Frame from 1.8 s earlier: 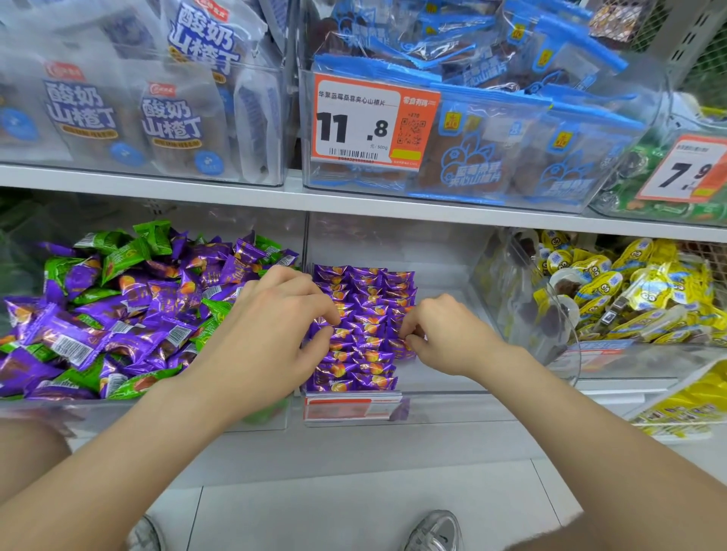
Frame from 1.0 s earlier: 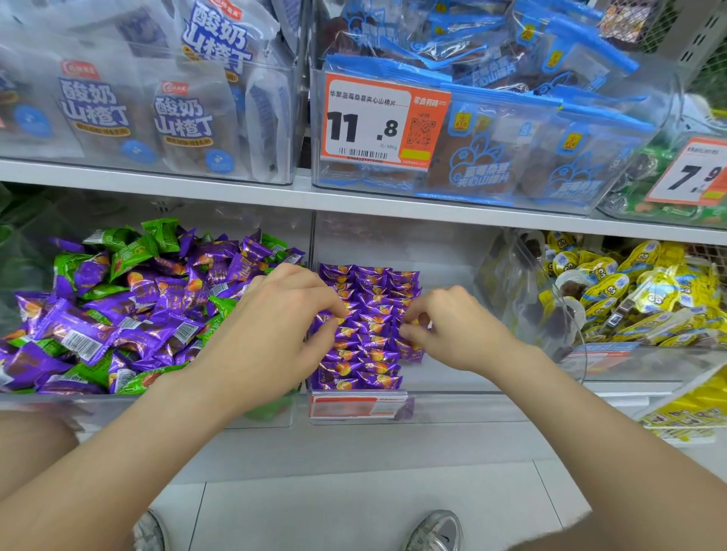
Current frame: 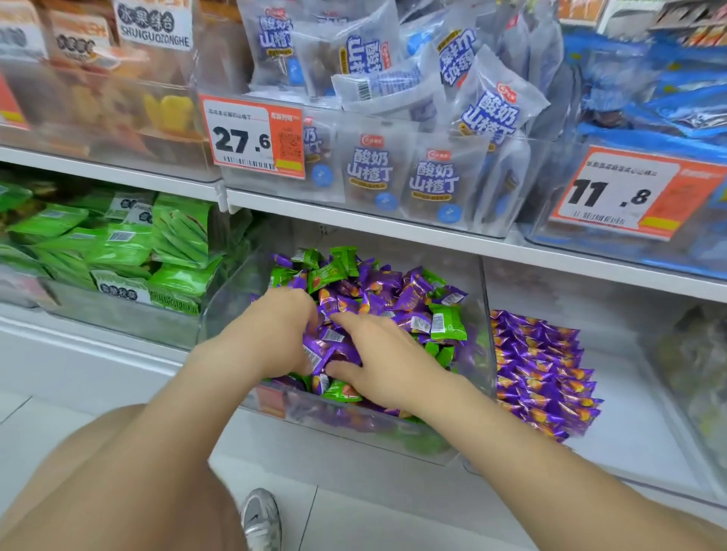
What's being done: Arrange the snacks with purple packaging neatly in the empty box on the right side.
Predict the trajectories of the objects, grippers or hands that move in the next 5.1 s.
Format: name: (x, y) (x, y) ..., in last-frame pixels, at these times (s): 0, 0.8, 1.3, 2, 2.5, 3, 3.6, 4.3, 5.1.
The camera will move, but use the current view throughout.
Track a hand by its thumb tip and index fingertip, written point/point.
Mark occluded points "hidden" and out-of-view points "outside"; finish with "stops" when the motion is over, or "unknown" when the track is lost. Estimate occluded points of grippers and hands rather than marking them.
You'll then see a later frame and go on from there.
purple snack packet: hidden (437, 295) (560, 330) (579, 431) (621, 450) (621, 450) hidden hidden hidden
purple snack packet: hidden (392, 304) (503, 347) (535, 379) (571, 395) (600, 401) (586, 455) hidden hidden
left hand: (308, 369)/(311, 328) (416, 307)/(431, 299) (514, 373)/(512, 341) (556, 397)/(544, 365) (589, 427)/(587, 383) (582, 414)/(585, 393) (533, 411)/(551, 412) (376, 347)/(382, 337) (368, 320)/(374, 303)
right hand: (328, 365)/(335, 328) (445, 303)/(431, 296) (565, 344)/(558, 334) (592, 446)/(584, 424) (596, 398)/(581, 381) (606, 410)/(606, 398) (598, 463)/(600, 448) (480, 374)/(447, 369) (419, 302)/(408, 300)

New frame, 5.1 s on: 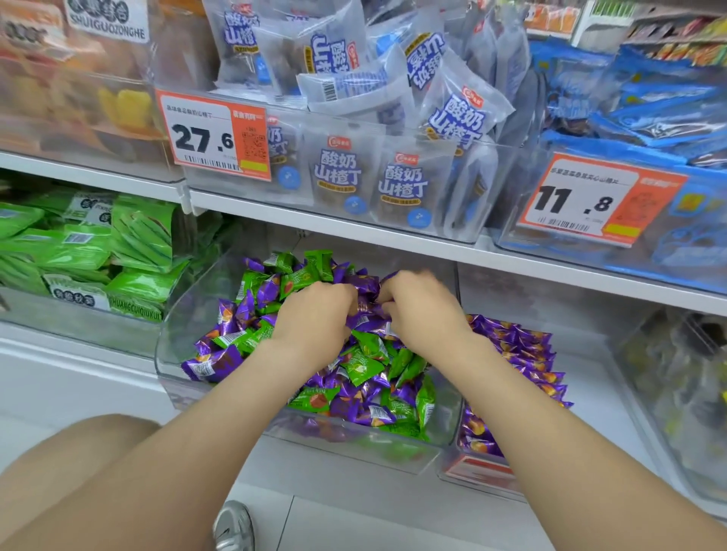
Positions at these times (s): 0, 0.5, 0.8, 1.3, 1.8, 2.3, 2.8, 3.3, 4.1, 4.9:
purple snack packet: hidden (434, 325) (543, 368) (583, 459) (577, 469) (578, 483) stops
purple snack packet: hidden (386, 309) (442, 345) (510, 399) (527, 404) (566, 406) (579, 351) (560, 349) (569, 352) (569, 352)
left hand: (342, 325)/(348, 308) (393, 317)/(405, 304) (458, 357)/(470, 329) (527, 416)/(542, 394) (558, 433)/(550, 395) (565, 427)/(561, 386) (520, 357)/(515, 357) (519, 362)/(509, 366) (401, 349)/(378, 331) (351, 310)/(359, 293)
right hand: (394, 306)/(383, 305) (434, 307)/(413, 295) (567, 378)/(542, 374) (591, 466)/(574, 448) (575, 464)/(583, 457) (571, 400)/(565, 410) (593, 359)/(589, 350) (565, 354)/(572, 336) (465, 345)/(444, 346) (379, 312)/(385, 292)

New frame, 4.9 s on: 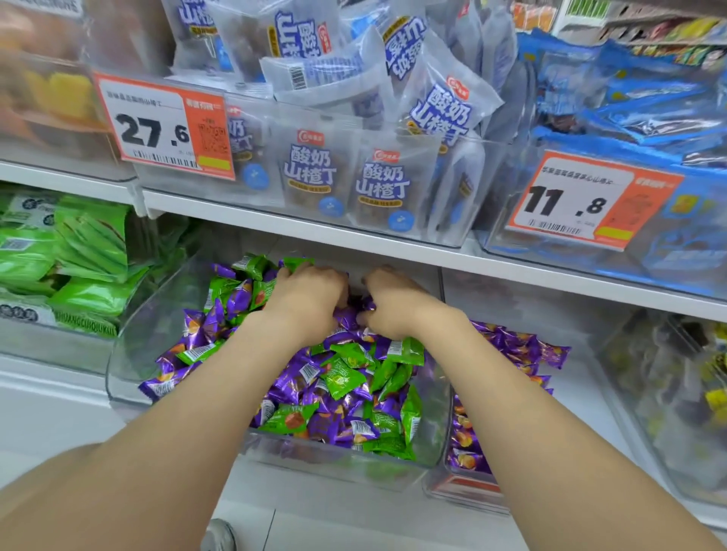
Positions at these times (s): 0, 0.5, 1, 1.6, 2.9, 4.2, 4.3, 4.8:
purple snack packet: (367, 307) (381, 321) (412, 347) (528, 337) (569, 361) (555, 368) (556, 367) hidden
purple snack packet: (344, 312) (341, 293) (373, 312) (494, 363) (530, 363) (514, 383) (515, 381) (535, 389)
left hand: (331, 317)/(339, 299) (354, 313)/(329, 296) (387, 321)/(378, 305) (491, 372)/(522, 360) (532, 367)/(548, 351) (498, 385)/(535, 370) (503, 387)/(537, 365) (547, 405)/(550, 372)
right hand: (361, 318)/(367, 297) (368, 328)/(366, 303) (416, 345)/(416, 276) (540, 326)/(526, 338) (587, 338)/(568, 334) (551, 378)/(548, 356) (550, 378)/(550, 353) (560, 373)/(529, 374)

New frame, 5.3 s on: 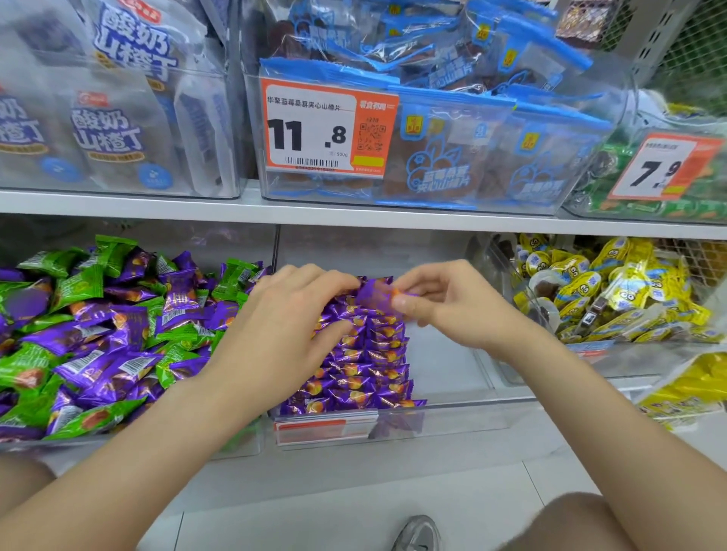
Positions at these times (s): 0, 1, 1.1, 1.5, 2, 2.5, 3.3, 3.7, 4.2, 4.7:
purple snack packet: (378, 298) (420, 320) (416, 322) (412, 320) (407, 321) (407, 321) (407, 321) (407, 321) hidden hidden
purple snack packet: hidden hidden hidden hidden hidden hidden (192, 295) (216, 304) (371, 281) (424, 325)
purple snack packet: hidden hidden hidden hidden hidden hidden (159, 280) (144, 302) (266, 295) (333, 306)
left hand: (352, 323)/(355, 290) (327, 331)/(329, 338) (327, 332)/(329, 338) (329, 331)/(331, 339) (212, 306)/(220, 293) (141, 309)/(181, 268) (163, 287)/(144, 275) (162, 313)/(170, 297) (273, 281)/(284, 286) (342, 312)/(355, 298)
right hand: (394, 304)/(394, 298) (427, 318)/(423, 311) (420, 322)/(414, 314) (416, 322)/(425, 309) (277, 317)/(251, 323) (216, 322)/(203, 311) (170, 286)/(176, 293) (214, 287)/(193, 274) (377, 284)/(376, 292) (429, 332)/(421, 322)

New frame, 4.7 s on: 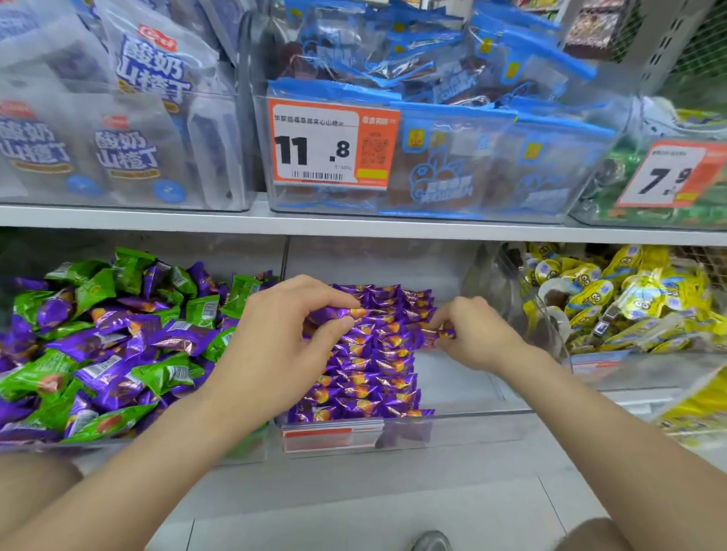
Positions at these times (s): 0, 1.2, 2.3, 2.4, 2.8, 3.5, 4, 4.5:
purple snack packet: (340, 315) (363, 321) (426, 357) (425, 357) (424, 364) (431, 348) (429, 352) hidden
left hand: (348, 321)/(361, 307) (370, 335)/(361, 303) (364, 378)/(367, 385) (363, 376)/(367, 383) (327, 368)/(334, 369) (365, 379)/(367, 387) (364, 384)/(367, 390) (239, 317)/(243, 319)
right hand: (437, 341)/(430, 331) (372, 336)/(365, 321) (425, 365)/(431, 345) (423, 363)/(432, 341) (437, 357)/(419, 331) (425, 364)/(423, 332) (425, 371)/(424, 327) (306, 323)/(284, 323)

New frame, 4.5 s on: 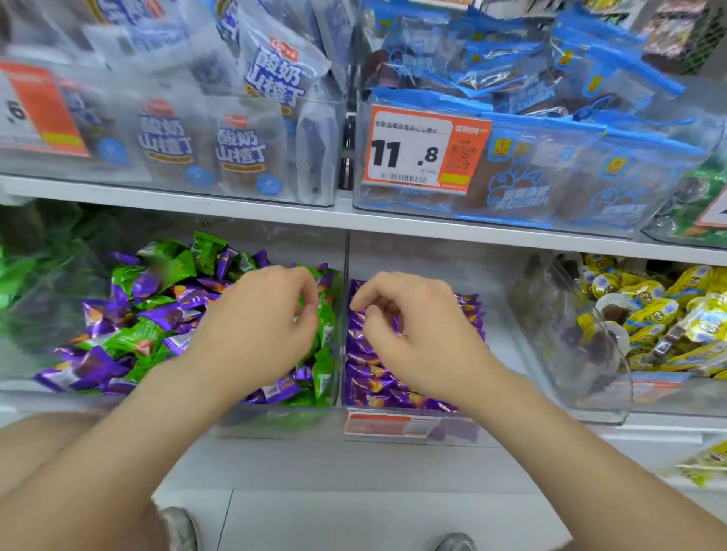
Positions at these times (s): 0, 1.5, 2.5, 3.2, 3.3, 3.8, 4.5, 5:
purple snack packet: hidden (347, 283) (482, 367) (475, 368) (476, 366) hidden hidden hidden
purple snack packet: hidden (295, 290) (416, 352) (415, 352) (414, 350) (448, 345) (483, 381) (477, 388)
left hand: (310, 303)/(314, 306) (301, 279)/(311, 284) (421, 355)/(425, 345) (424, 357)/(428, 346) (423, 352)/(430, 339) (439, 331)/(445, 328) (450, 390)/(431, 412) (449, 392)/(432, 411)
right hand: (375, 314)/(354, 312) (347, 285)/(348, 304) (478, 380)/(465, 346) (473, 387)/(468, 348) (472, 382)/(467, 345) (450, 359)/(440, 333) (497, 393)/(484, 377) (489, 400)/(478, 380)

